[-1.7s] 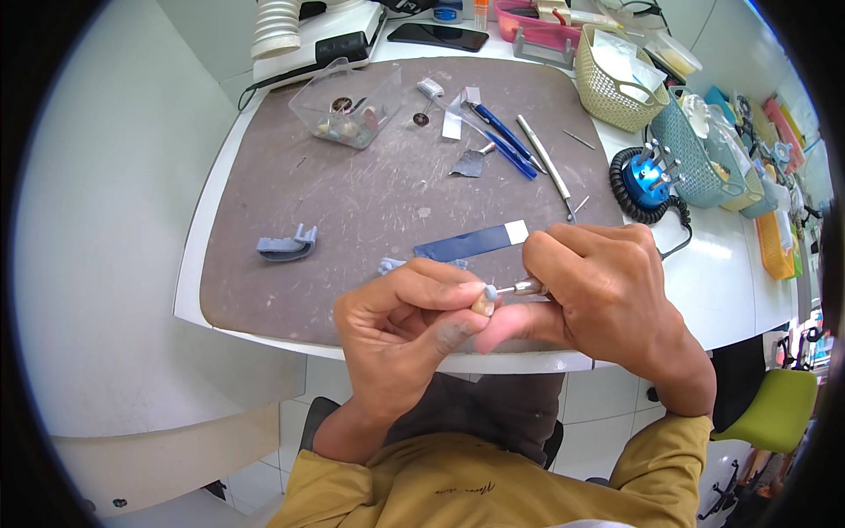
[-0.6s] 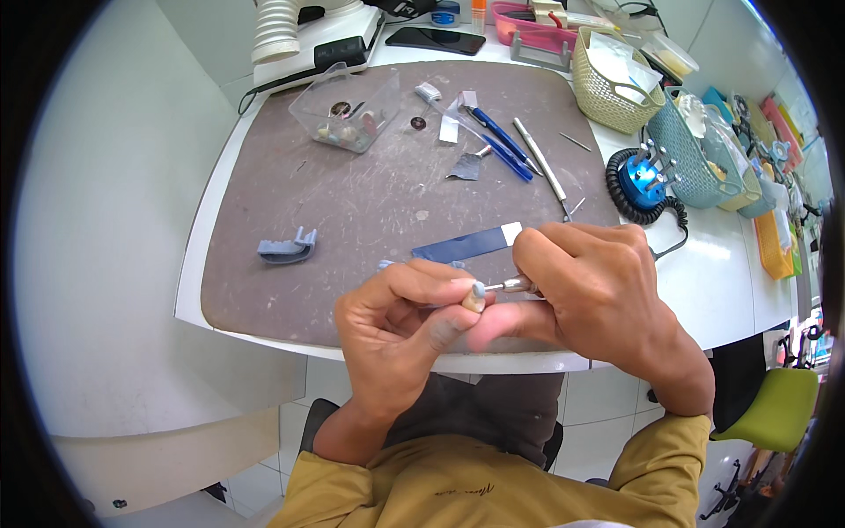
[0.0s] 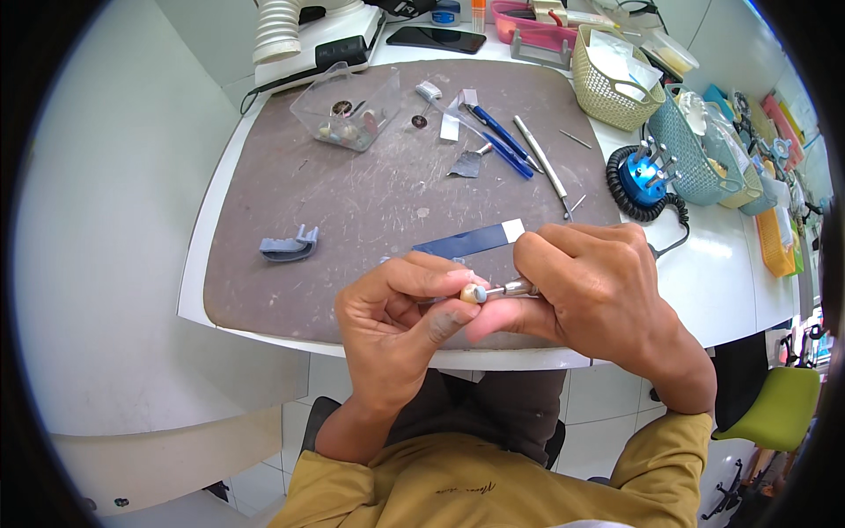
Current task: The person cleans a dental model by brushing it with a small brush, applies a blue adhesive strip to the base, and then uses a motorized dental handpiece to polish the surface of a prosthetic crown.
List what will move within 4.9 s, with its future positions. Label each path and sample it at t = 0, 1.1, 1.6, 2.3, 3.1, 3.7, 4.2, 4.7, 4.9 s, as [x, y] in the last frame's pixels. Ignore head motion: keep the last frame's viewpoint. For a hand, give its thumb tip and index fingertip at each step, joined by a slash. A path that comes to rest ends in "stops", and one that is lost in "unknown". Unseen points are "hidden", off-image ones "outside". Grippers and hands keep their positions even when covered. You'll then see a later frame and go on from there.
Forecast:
ivory dental crown: [470, 293] [468, 288] [471, 294] [387, 257] [366, 250] stops
black and silver dental handpiece: [524, 288] [529, 285] [527, 288] [587, 161] [617, 266] [620, 263] [614, 272] stops
polishing bur with grey wheel tip: [488, 292] [494, 289] [491, 294] [557, 114] [655, 139] [633, 163] [602, 171] [576, 178] [576, 178]
left hand: [467, 311]/[453, 286] [468, 306]/[451, 278] [470, 311]/[454, 284] [379, 262]/[380, 244] [621, 321]/[621, 245] [626, 323]/[618, 293] [623, 337]/[611, 311] [623, 349]/[609, 320] [623, 348]/[609, 319]
right hand: [467, 326]/[556, 288] [474, 326]/[558, 285] [469, 326]/[557, 288] [569, 167]/[576, 165] [641, 274]/[594, 164] [614, 252]/[618, 203] [569, 124]/[567, 124] [588, 227]/[583, 216] [586, 225]/[584, 210]

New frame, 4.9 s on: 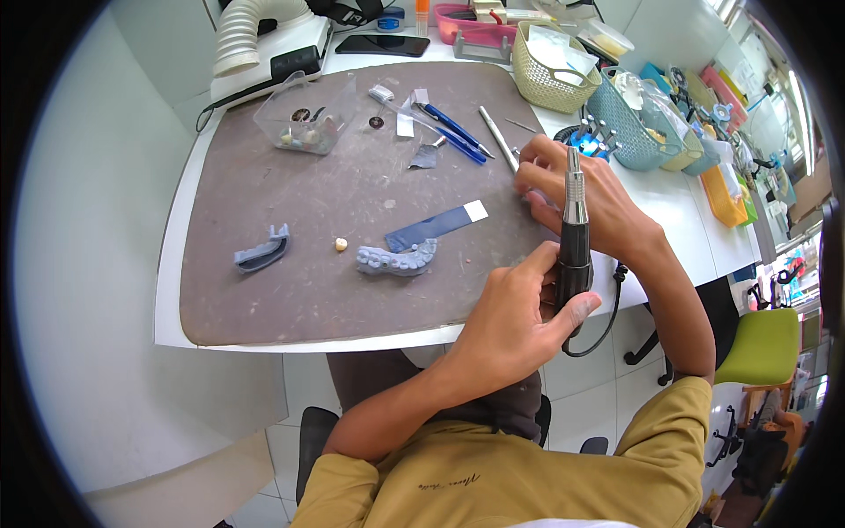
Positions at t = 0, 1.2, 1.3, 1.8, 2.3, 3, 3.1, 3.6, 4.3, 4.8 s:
black and silver dental handpiece: [574, 240] [570, 243] [571, 243] [570, 244] [565, 241] [543, 224] [539, 221] [539, 223] [610, 329] [619, 300]
polishing bur with small tapered tip: [526, 198] [577, 134] [576, 136] [570, 138] [556, 133] [498, 127] [493, 131] [469, 122] [620, 453] [510, 377]
left hand: [594, 300]/[575, 278] [590, 297]/[565, 288] [590, 297]/[565, 287] [584, 302]/[573, 281] [588, 298]/[580, 277] [571, 261]/[574, 252] [569, 258]/[573, 250] [568, 253]/[572, 238] [595, 305]/[618, 275] [341, 272]/[354, 226]
right hand: [539, 200]/[536, 187] [579, 102]/[564, 91] [576, 103]/[562, 92] [566, 112]/[555, 102] [560, 128]/[548, 119] [509, 120]/[501, 123] [511, 116]/[507, 125] [510, 205]/[549, 212] [685, 373]/[528, 400] [545, 347]/[524, 355]

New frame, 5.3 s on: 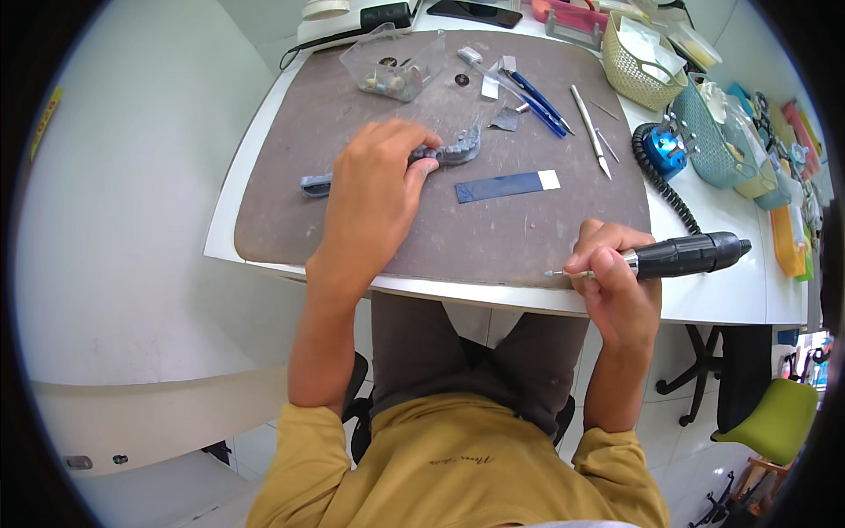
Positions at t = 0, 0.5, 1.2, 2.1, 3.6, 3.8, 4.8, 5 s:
black and silver dental handpiece: [664, 259] [642, 291] [568, 348] stops
polishing bur with small tapered tip: [554, 273] [544, 227] [492, 265] [481, 271] stops
left hand: [417, 152]/[425, 131] [407, 187]/[411, 174] [456, 266]/[451, 240] [465, 276]/[458, 252] [463, 277]/[451, 250] [462, 277]/[450, 250] [465, 278]/[457, 255] [463, 280]/[457, 256]
right hand: [591, 254]/[567, 263] [554, 267]/[561, 240] [480, 307]/[526, 285] [472, 314]/[513, 290] stops

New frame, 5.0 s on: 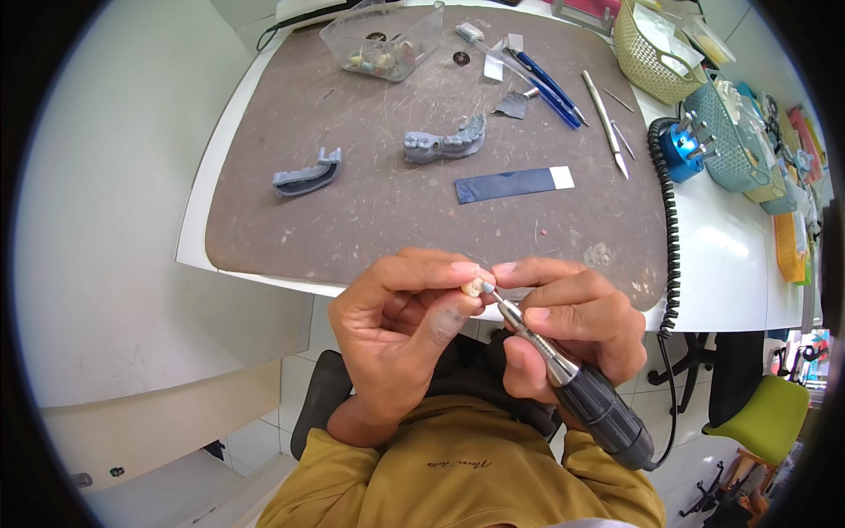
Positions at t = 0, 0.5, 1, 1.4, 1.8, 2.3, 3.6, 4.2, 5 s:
left hand: [467, 302]/[460, 276] [467, 302]/[455, 274] [466, 304]/[454, 277] [469, 306]/[457, 279] [471, 306]/[459, 279] [465, 306]/[457, 278] [461, 298]/[466, 271] [459, 296]/[473, 263] [456, 295]/[472, 266]

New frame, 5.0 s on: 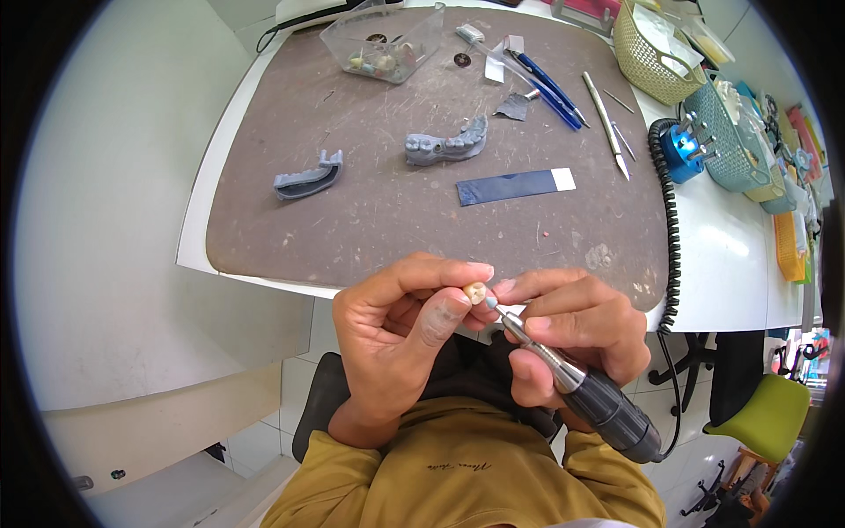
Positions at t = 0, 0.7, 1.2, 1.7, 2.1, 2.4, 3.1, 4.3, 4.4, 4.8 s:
left hand: [459, 298]/[475, 269] [461, 304]/[463, 273] [463, 302]/[464, 276] [465, 305]/[463, 281] [465, 307]/[461, 280] [464, 305]/[460, 278] [465, 303]/[463, 279] [477, 310]/[460, 290] stops

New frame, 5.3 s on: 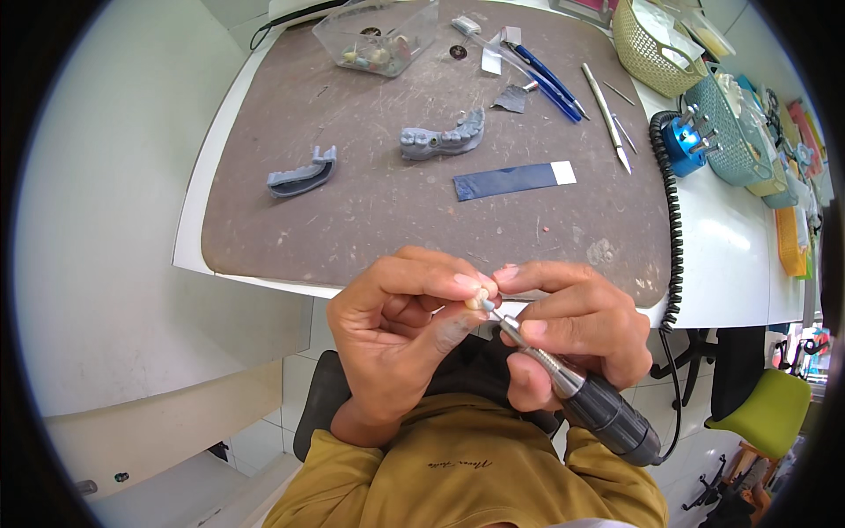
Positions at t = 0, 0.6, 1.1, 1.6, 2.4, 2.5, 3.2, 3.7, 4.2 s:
right hand: [481, 359]/[522, 327] [480, 360]/[520, 328] [481, 360]/[522, 328] [485, 361]/[522, 326] [492, 366]/[529, 323] [498, 370]/[531, 320] [481, 360]/[523, 328] stops

